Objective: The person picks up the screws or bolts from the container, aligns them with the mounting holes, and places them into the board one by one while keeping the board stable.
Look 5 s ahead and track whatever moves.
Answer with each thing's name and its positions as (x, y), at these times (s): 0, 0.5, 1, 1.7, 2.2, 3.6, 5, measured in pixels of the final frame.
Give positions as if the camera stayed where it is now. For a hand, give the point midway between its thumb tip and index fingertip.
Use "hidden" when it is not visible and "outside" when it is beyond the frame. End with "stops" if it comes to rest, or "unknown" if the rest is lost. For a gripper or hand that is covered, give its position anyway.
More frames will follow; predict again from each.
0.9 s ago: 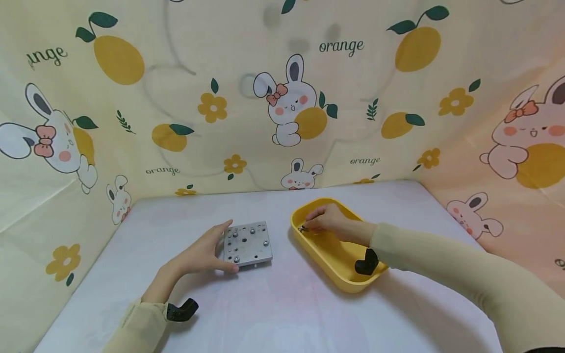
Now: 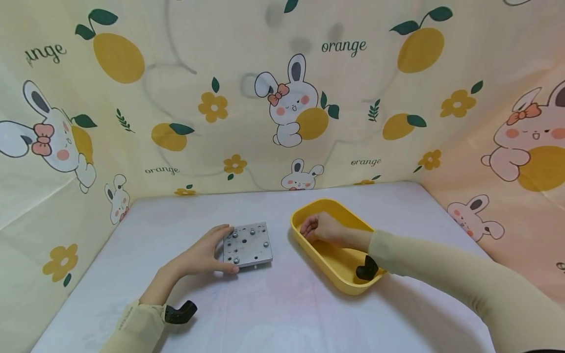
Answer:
small silver screw: hidden hidden (303, 210) (246, 232) (236, 245) (242, 239) (243, 240)
right hand: (308, 238) (309, 240) (307, 212) (251, 229) (238, 243) (248, 236) (319, 205)

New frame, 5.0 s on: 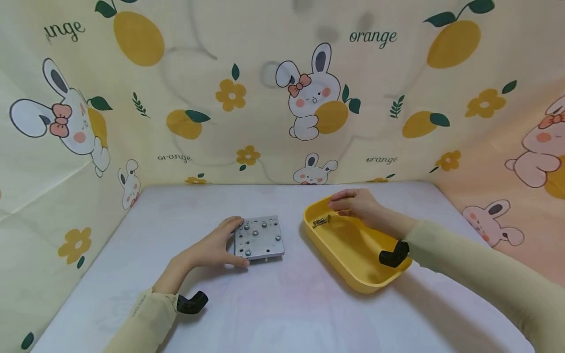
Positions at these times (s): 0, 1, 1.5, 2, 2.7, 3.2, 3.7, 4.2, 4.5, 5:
small silver screw: hidden hidden hidden (325, 203) (256, 231) (245, 236) stops
right hand: (334, 202) (319, 232) (320, 234) (330, 204) (262, 230) (251, 234) stops

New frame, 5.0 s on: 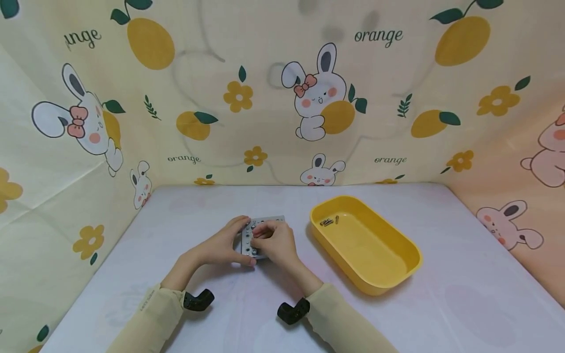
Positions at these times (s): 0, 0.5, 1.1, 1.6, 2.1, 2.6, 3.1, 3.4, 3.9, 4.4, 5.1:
right hand: (257, 237) (262, 235) (322, 220) (357, 215) (341, 215) (341, 207) (336, 216) (331, 220) (325, 226) (328, 227) (325, 198)

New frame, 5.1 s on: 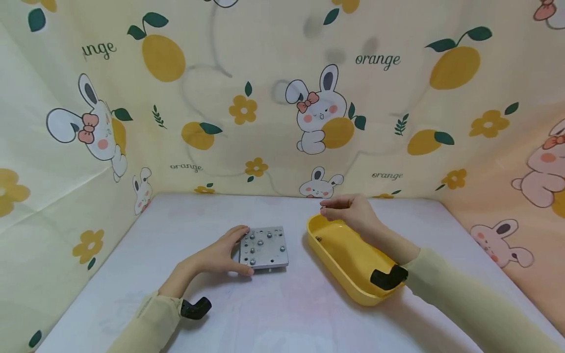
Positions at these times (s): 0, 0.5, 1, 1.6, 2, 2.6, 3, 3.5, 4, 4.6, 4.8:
small silver screw: (321, 208) (276, 232) (247, 249) stops
right hand: (325, 209) (282, 230) (252, 248) (249, 255) (249, 255) (261, 223) (303, 200) (336, 205) (327, 227) (323, 241) (323, 241)

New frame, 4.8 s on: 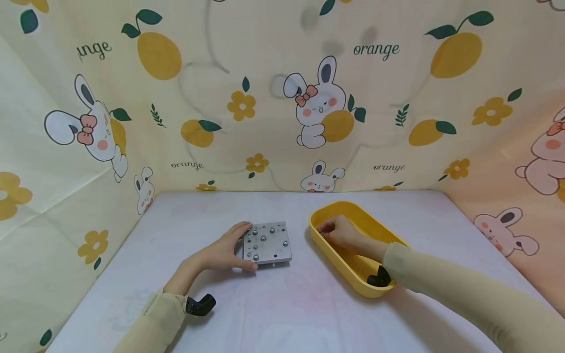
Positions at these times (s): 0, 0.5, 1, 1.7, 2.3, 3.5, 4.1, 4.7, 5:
small silver screw: hidden (327, 225) (309, 212) (272, 249) (270, 253) (275, 255) stops
right hand: (325, 236) (332, 224) (313, 213) (276, 245) (274, 251) (323, 197) (337, 207) (322, 236) (323, 238)

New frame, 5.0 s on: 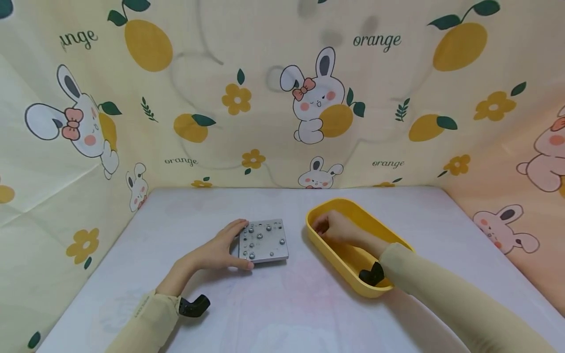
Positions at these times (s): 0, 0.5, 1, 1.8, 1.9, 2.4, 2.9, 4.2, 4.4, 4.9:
small silver screw: hidden hidden (311, 226) (299, 207) (284, 208) (247, 229) (241, 235) (241, 237) stops
right hand: (321, 236) (317, 235) (317, 231) (304, 207) (289, 210) (253, 226) (246, 234) (246, 236) (247, 236) (286, 181)

